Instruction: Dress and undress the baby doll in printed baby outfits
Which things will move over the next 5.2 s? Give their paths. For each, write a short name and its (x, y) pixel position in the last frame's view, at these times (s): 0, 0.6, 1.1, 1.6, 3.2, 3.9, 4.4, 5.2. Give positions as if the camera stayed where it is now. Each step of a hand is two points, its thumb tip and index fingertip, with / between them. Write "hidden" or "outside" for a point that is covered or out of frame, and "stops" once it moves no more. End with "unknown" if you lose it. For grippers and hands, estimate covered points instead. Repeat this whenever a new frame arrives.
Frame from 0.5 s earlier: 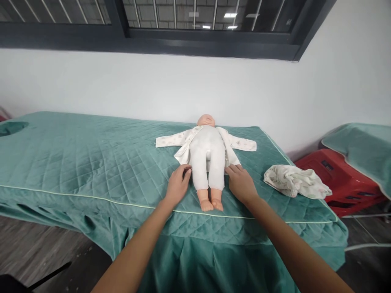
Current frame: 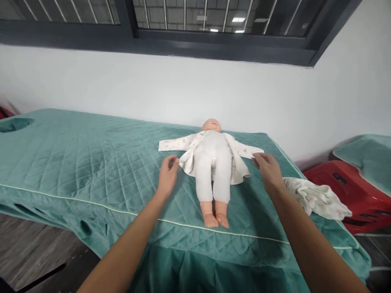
baby doll: (213, 159) (213, 159) (212, 152) stops
white printed baby jacket: (194, 147) (197, 145) (196, 144) (198, 140) stops
left hand: (179, 159)/(178, 156) (194, 145)/(194, 157) (205, 147)/(206, 147) (202, 141)/(202, 139) (162, 140)/(156, 136) (194, 142)/(194, 141) (199, 146)/(198, 146) (199, 145)/(199, 147)

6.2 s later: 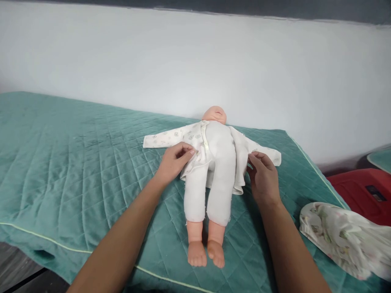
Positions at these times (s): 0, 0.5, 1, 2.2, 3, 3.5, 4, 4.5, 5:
white printed baby jacket: (197, 145) (197, 147) (195, 149) (180, 151) stops
white printed baby pants: (345, 239) (345, 239) (352, 229) hidden hidden outside (199, 289) (185, 260) (199, 277)
left hand: (194, 151)/(194, 154) (184, 161)/(184, 161) (185, 169)/(185, 169) unknown
right hand: (250, 155)/(252, 156) (273, 205)/(272, 193) (345, 260)/(324, 236) unknown

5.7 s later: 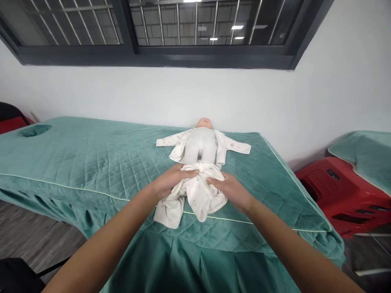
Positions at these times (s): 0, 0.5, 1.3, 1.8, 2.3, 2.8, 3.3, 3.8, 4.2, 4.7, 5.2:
white printed baby pants: (195, 189) (199, 197) (201, 192) (200, 176) (197, 168) (197, 168) (189, 164) (188, 166) (187, 167) (190, 164) (191, 166)
left hand: (201, 172)/(203, 173) (201, 183)/(199, 185) (207, 177)/(209, 176) (208, 160)/(205, 160) (205, 153)/(204, 154) (201, 156)/(201, 153) (194, 152)/(191, 152) (191, 152)/(193, 153) (190, 150)/(190, 152) (191, 156)/(193, 153) (191, 161)/(196, 153)
right hand: (207, 178)/(203, 175) (206, 185)/(203, 182) (213, 180)/(211, 174) (213, 168)/(213, 160) unknown

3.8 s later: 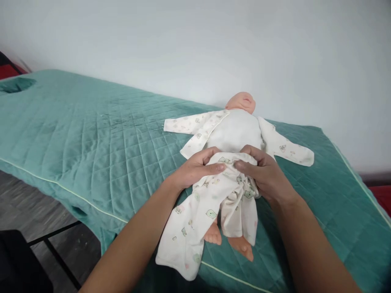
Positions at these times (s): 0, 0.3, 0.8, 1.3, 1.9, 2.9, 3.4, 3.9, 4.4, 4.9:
white printed baby pants: (214, 189) (212, 190) (218, 187) (218, 189) (214, 189) (217, 194) (229, 197) (225, 201) (226, 210) (226, 236)
left hand: (226, 165)/(224, 162) (223, 162)/(219, 160) (223, 172)/(225, 161) (223, 184)/(229, 161) (219, 168)/(219, 156) unknown
right hand: (233, 163)/(242, 163) (222, 176)/(221, 171) (227, 172)/(227, 166) (233, 166)/(235, 167) (221, 190)/(217, 176) (219, 194)/(216, 187) (227, 173)/(223, 166) (216, 188)/(212, 178) (218, 188)/(217, 186) (221, 199)/(227, 201)

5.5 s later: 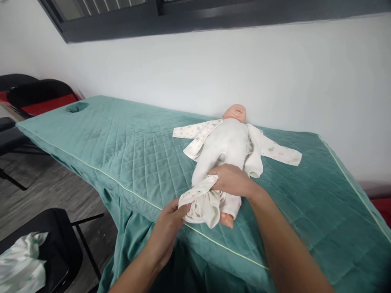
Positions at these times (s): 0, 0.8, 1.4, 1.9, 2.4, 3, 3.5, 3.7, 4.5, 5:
white printed baby jacket: (202, 135) (202, 135) (202, 135) (202, 135) (202, 135) (209, 127) (200, 135) (196, 137) (198, 130) (193, 122)
white printed baby pants: (206, 201) (207, 193) (208, 185) (209, 187) (211, 183) (217, 184) stops
left hand: (193, 201)/(198, 195) (190, 165)/(192, 170) (196, 155)/(198, 156) (190, 175)/(192, 179) (192, 166)/(192, 165) (209, 134)/(207, 128) (199, 125)/(201, 128) (189, 128)/(191, 128) (193, 136)/(200, 134) (201, 154)/(198, 157)
right hand: (208, 184)/(216, 187) (207, 187)/(206, 182) (206, 176)/(206, 175) (207, 171)/(207, 173) (210, 165)/(209, 166) (239, 146)/(238, 144) (254, 146)/(262, 148) (255, 148)/(262, 149) (251, 151)/(252, 156) (243, 167)/(249, 174)

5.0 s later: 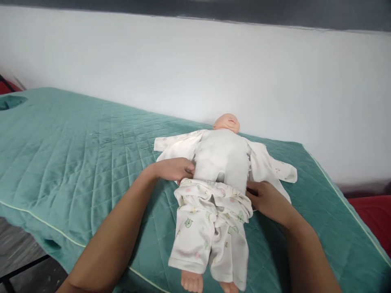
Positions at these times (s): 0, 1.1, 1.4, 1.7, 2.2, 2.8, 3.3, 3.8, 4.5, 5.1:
baby doll: (221, 167) (221, 167) (221, 167) (221, 167) (221, 167) (221, 167) (221, 167) (224, 154) (223, 156) (223, 160)
white printed baby pants: (213, 218) (212, 220) (215, 213) (217, 208) (215, 208) (214, 208) (212, 205) (217, 205) (216, 206) (215, 209)
left hand: (191, 179)/(187, 183) (199, 187)/(197, 185) (203, 168)/(196, 168) (199, 155)/(192, 159) (201, 158)/(195, 160) (195, 172)/(194, 169) (193, 168)/(193, 166) (199, 167)/(203, 164) (195, 169)/(202, 168) (207, 164)/(204, 160)
right hand: (243, 192)/(251, 202) (234, 186)/(233, 192) (238, 177)/(242, 187) (250, 172)/(253, 176) (246, 171)/(249, 173) (241, 184)/(242, 182) (238, 185)/(240, 179) (241, 178)/(241, 171) (244, 174)/(244, 177) (241, 179)/(246, 175)

